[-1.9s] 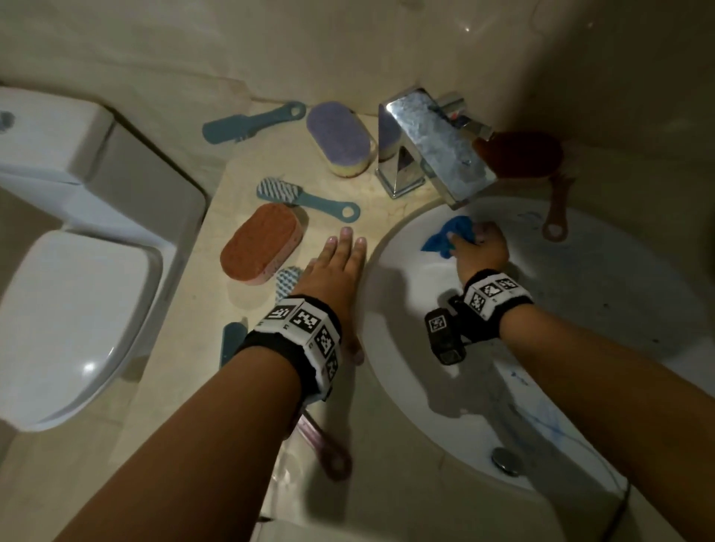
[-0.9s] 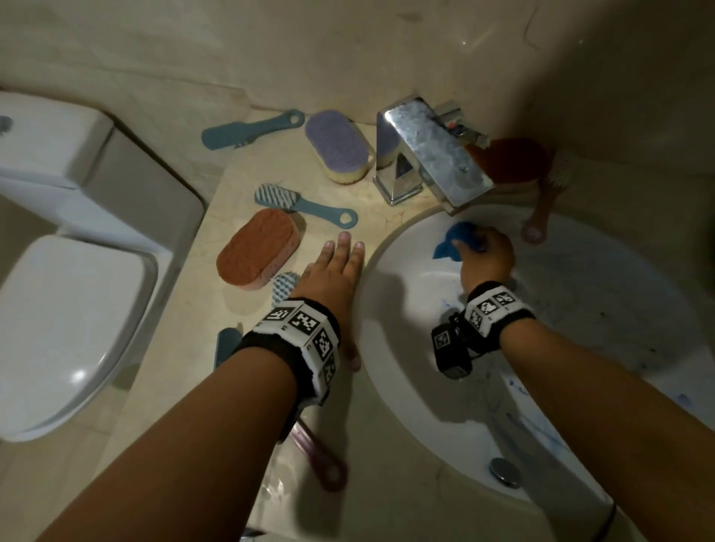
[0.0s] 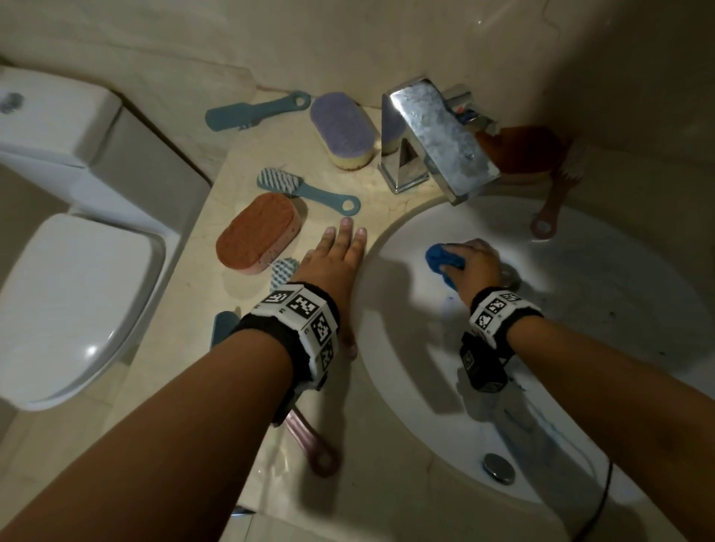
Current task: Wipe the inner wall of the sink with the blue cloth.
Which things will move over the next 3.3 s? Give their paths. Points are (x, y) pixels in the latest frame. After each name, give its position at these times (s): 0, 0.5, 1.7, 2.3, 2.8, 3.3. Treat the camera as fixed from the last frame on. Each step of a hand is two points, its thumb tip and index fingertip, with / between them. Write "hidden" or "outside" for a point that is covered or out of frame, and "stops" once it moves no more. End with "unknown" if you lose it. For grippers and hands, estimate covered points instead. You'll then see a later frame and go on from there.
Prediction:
blue cloth: (441, 260) (469, 248) (445, 282) (435, 277) (419, 282) (453, 238)
right hand: (445, 264)/(445, 248) (483, 244)/(480, 243) (445, 277)/(445, 263) (436, 277)/(433, 258) (428, 278)/(422, 259) (463, 242)/(470, 229)

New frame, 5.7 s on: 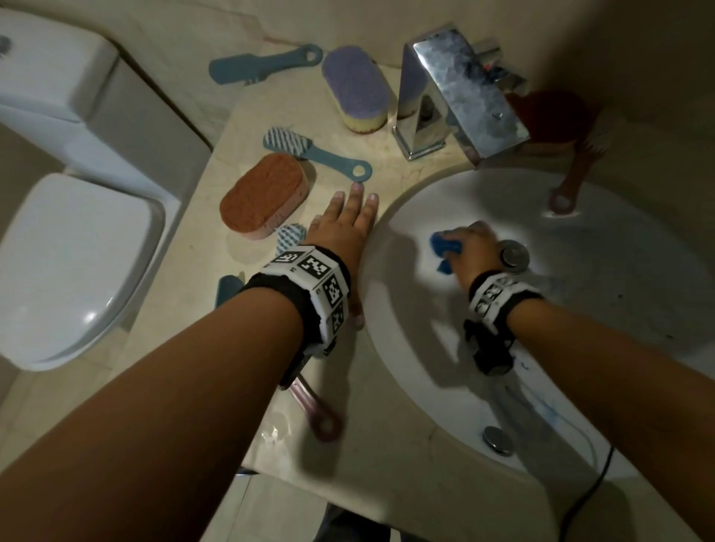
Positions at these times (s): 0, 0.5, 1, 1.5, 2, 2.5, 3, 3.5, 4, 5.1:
blue cloth: (445, 249) (465, 244) (455, 258) (465, 254) (468, 270) (451, 285) (473, 274) (477, 259) (472, 259) (447, 338)
right hand: (449, 249)/(445, 237) (467, 244)/(463, 231) (460, 253)/(453, 242) (472, 251)/(467, 241) (474, 271)/(462, 259) (458, 289)/(443, 276) (482, 272)/(469, 267) (480, 259)/(474, 247) (479, 260)/(468, 250) (449, 340)/(437, 323)

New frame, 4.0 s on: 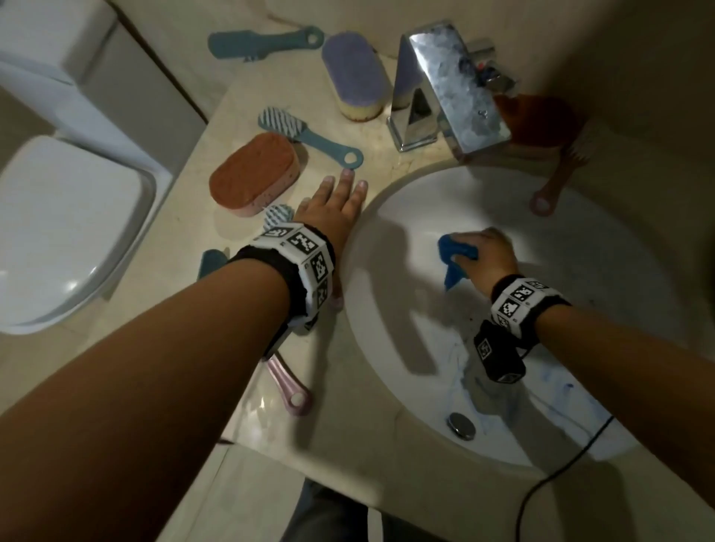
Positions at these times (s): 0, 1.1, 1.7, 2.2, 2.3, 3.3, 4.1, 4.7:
blue cloth: (455, 255) (424, 328) (414, 363) (436, 362) (438, 330) (478, 263) (399, 311) (473, 214)
left hand: (339, 304)/(359, 178) (335, 362)/(327, 234) (334, 333)/(327, 231) (330, 318)/(328, 231) (328, 305)/(327, 230) (339, 335)/(329, 229) (337, 352)/(328, 230) (337, 363)/(329, 229)
right hand: (461, 256)/(452, 246) (425, 330)/(416, 313) (423, 370)/(409, 352) (438, 368)/(435, 362) (442, 337)/(437, 322) (490, 267)/(486, 270) (403, 314)/(389, 292) (467, 210)/(476, 210)

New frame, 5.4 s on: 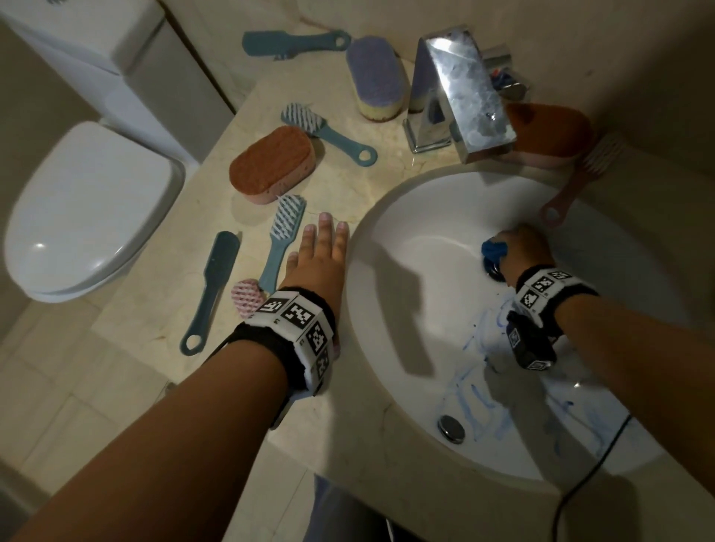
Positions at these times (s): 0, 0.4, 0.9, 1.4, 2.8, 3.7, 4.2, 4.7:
blue cloth: (493, 254) (438, 274) (433, 335) (420, 365) (483, 272) (479, 394) outside outside
left hand: (333, 341)/(337, 222) (333, 314)/(338, 223) (334, 294)/(338, 220) (336, 299)/(338, 220) (331, 324)/(336, 222) (311, 423)/(323, 335) outside outside
right hand: (501, 258)/(494, 242) (444, 278)/(434, 263) (446, 336)/(425, 323) (427, 362)/(411, 350) (491, 275)/(485, 264) (494, 388)/(510, 393) outside outside

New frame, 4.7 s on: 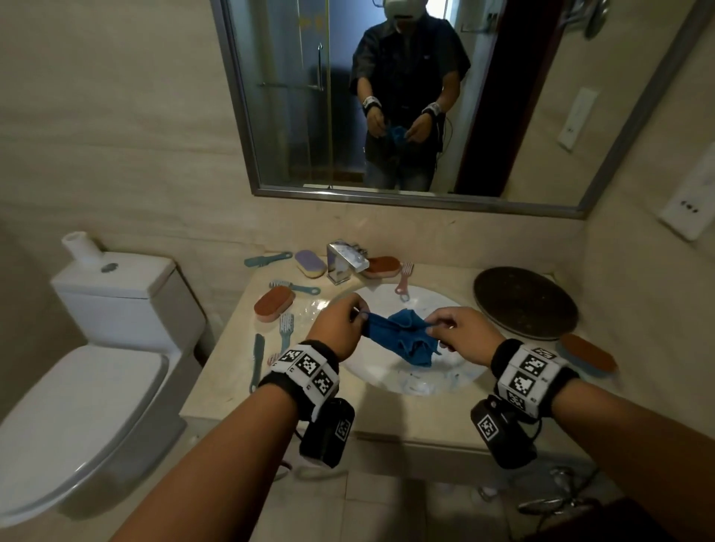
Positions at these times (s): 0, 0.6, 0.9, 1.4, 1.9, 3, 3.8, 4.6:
blue cloth: (403, 335) (394, 353) (396, 340) (391, 331) (403, 335) (461, 327) (445, 299) (479, 319)
left hand: (363, 310)/(368, 314) (368, 327)/(356, 317) (364, 339)/(356, 315) (383, 326)/(380, 311) (392, 319)/(399, 306) (458, 330)/(450, 319) (437, 295)/(444, 285) (479, 316)/(477, 313)
right hand: (428, 330)/(421, 328) (447, 311)/(435, 313) (433, 298)/(422, 303) (427, 309)/(412, 311) (401, 355)/(399, 348) (459, 346)/(453, 307) (451, 304)/(456, 281) (484, 327)/(488, 317)

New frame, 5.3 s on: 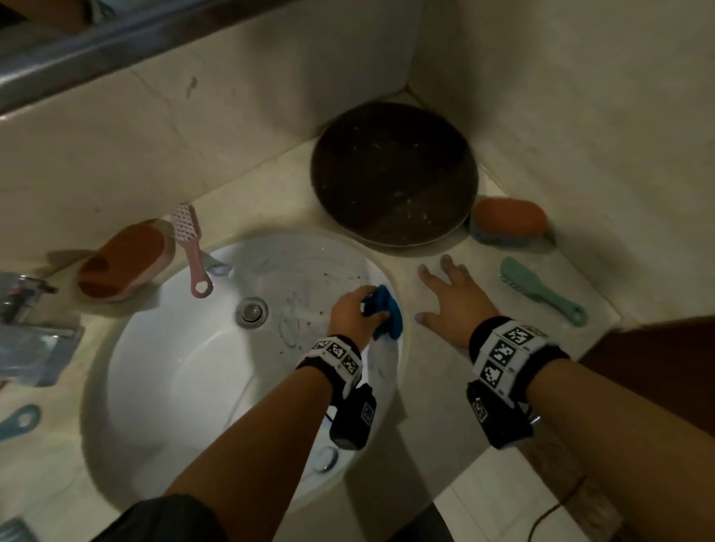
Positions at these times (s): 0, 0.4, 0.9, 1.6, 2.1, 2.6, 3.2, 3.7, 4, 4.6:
blue cloth: (384, 311) (389, 334) (387, 306) (321, 259) (347, 260) (354, 266) (389, 314) (381, 295) (390, 350) (390, 346)
left hand: (388, 311)/(379, 289) (393, 324)/(389, 309) (390, 300)/(386, 287) (318, 259)/(301, 241) (338, 255)/(331, 254) (348, 260)/(343, 259) (391, 310)/(381, 289) (380, 292)/(376, 284) (388, 344)/(388, 331) (392, 343)/(392, 329)
right hand: (416, 314)/(422, 261) (416, 313)/(422, 261) (416, 314)/(422, 261) (381, 250)/(375, 200) stops

